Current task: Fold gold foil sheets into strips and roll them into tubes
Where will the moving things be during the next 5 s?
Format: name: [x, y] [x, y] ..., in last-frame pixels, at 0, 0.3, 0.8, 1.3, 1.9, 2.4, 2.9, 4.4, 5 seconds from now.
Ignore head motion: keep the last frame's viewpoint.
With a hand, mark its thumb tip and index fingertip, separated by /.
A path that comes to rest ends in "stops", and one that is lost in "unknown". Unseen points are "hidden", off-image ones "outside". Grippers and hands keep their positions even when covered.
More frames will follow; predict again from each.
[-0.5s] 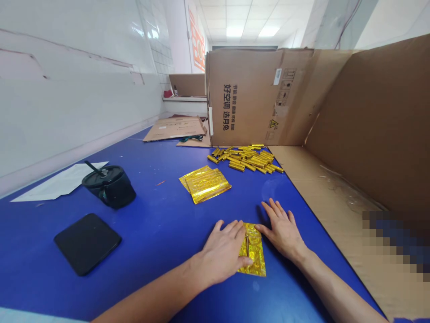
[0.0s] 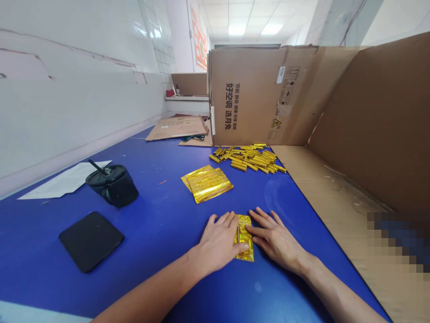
folded gold foil sheet: [241, 237] [243, 234] [243, 235] [241, 235] [241, 235] [240, 231] [242, 225] stops
left hand: [247, 246]/[242, 218] [242, 254]/[245, 227] [251, 267]/[249, 224] [236, 239]/[244, 226] [241, 245]/[241, 239] [243, 266]/[240, 242] [237, 243]/[238, 238] [236, 232]/[237, 236] [235, 232]/[232, 237]
right hand: [255, 238]/[244, 228] [256, 237]/[248, 224] [257, 264]/[246, 246] [257, 256]/[247, 253] [255, 252]/[247, 252] [255, 242]/[252, 248] [255, 239]/[250, 243] [258, 234]/[256, 241] [256, 231]/[260, 242]

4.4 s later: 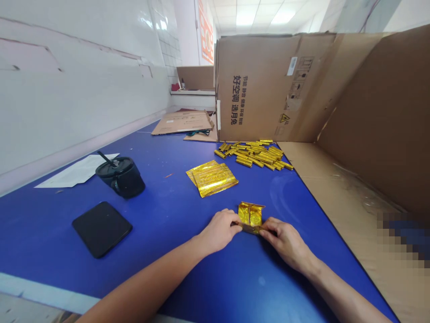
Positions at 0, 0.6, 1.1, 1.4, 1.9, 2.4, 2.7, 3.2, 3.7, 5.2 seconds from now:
folded gold foil sheet: [250, 218] [249, 219] [249, 219] [248, 219] [249, 219] [250, 221] [252, 223] [254, 227] [253, 230] [247, 234]
left hand: [240, 227]/[241, 231] [239, 227]/[236, 231] [239, 223]/[235, 227] [240, 223]/[235, 225] [239, 225]/[234, 224] [236, 225]/[239, 227] [236, 224]/[238, 228] [237, 224]/[240, 225] [240, 234]/[241, 229] [247, 245]/[245, 220]
right hand: [263, 229]/[260, 237] [261, 227]/[265, 238] [259, 226]/[266, 238] [258, 226]/[266, 238] [259, 227]/[266, 237] [262, 233]/[259, 238] [255, 250]/[258, 252] [244, 272]/[236, 246] [241, 278]/[239, 267] [265, 239]/[242, 225]

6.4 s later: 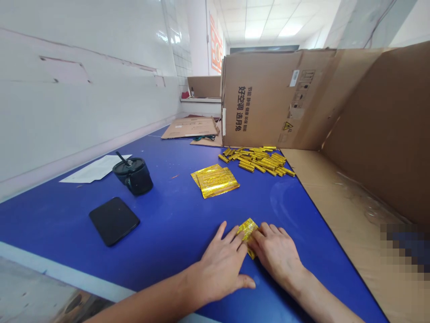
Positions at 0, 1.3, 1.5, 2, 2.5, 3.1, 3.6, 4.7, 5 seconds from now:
folded gold foil sheet: [248, 236] [245, 237] [244, 239] [249, 241] [248, 237] [249, 240] [248, 240] [247, 220] [244, 217]
left hand: [259, 287]/[251, 242] [261, 292]/[255, 245] [261, 292]/[254, 244] [253, 282]/[249, 241] [278, 292]/[263, 230] unknown
right hand: [254, 239]/[256, 240] [245, 256]/[241, 226] [243, 257]/[240, 227] [257, 245]/[253, 225] [261, 248]/[255, 228] [260, 246]/[258, 227] [252, 269]/[251, 233] [250, 234]/[251, 212] [245, 250]/[250, 223]

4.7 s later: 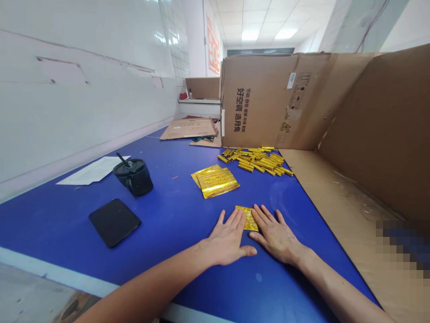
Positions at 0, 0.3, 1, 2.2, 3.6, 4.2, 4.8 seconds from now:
left hand: [256, 251]/[247, 215] [247, 231]/[248, 206] [248, 226]/[248, 206] [255, 240]/[256, 220] [266, 272]/[263, 227] [266, 274]/[262, 227] [251, 248]/[253, 231]
right hand: [251, 233]/[251, 211] [246, 248]/[250, 222] [245, 232]/[243, 209] [251, 234]/[249, 213] [240, 235]/[234, 217] [243, 238]/[238, 217] [251, 239]/[247, 217]

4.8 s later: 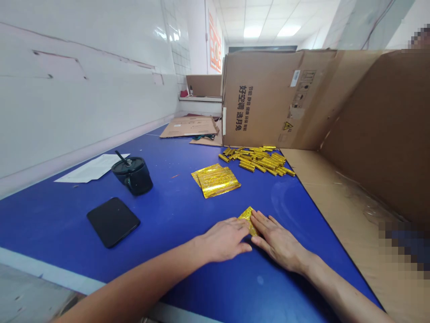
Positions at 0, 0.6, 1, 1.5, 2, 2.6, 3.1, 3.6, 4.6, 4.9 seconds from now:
folded gold foil sheet: [249, 222] [251, 225] [251, 225] [251, 224] [252, 226] [254, 230] [252, 230] [248, 226] stops
left hand: [252, 250]/[255, 232] [257, 254]/[252, 219] [263, 267]/[256, 222] [265, 273]/[258, 226] [261, 271]/[253, 227] [263, 255]/[258, 216] [251, 239]/[252, 216] [242, 223]/[244, 217] [248, 239]/[246, 237] [243, 236]/[247, 235]
right hand: [252, 241]/[249, 218] [250, 253]/[252, 222] [250, 252]/[252, 222] [250, 245]/[246, 217] [256, 240]/[254, 214] [250, 263]/[255, 228] [249, 265]/[254, 230] [239, 269]/[241, 242] [259, 239]/[252, 243] [257, 236]/[252, 239]

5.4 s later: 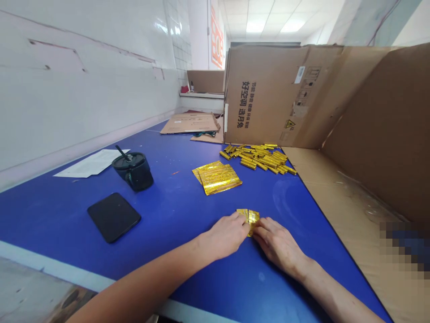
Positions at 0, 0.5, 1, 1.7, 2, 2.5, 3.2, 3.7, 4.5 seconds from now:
left hand: [245, 232]/[248, 231] [247, 231]/[248, 229] [244, 230]/[244, 231] [243, 225]/[244, 229] [243, 225]/[242, 229] [243, 224]/[242, 220] [246, 236]/[245, 235] [243, 242]/[247, 236] [247, 240]/[253, 227]
right hand: [256, 233]/[252, 236] [256, 231]/[251, 234] [255, 233]/[251, 235] [256, 226]/[253, 230] [257, 226]/[255, 231] [257, 225]/[256, 230] [258, 225]/[257, 227] [255, 257]/[250, 233] [263, 248]/[249, 229]

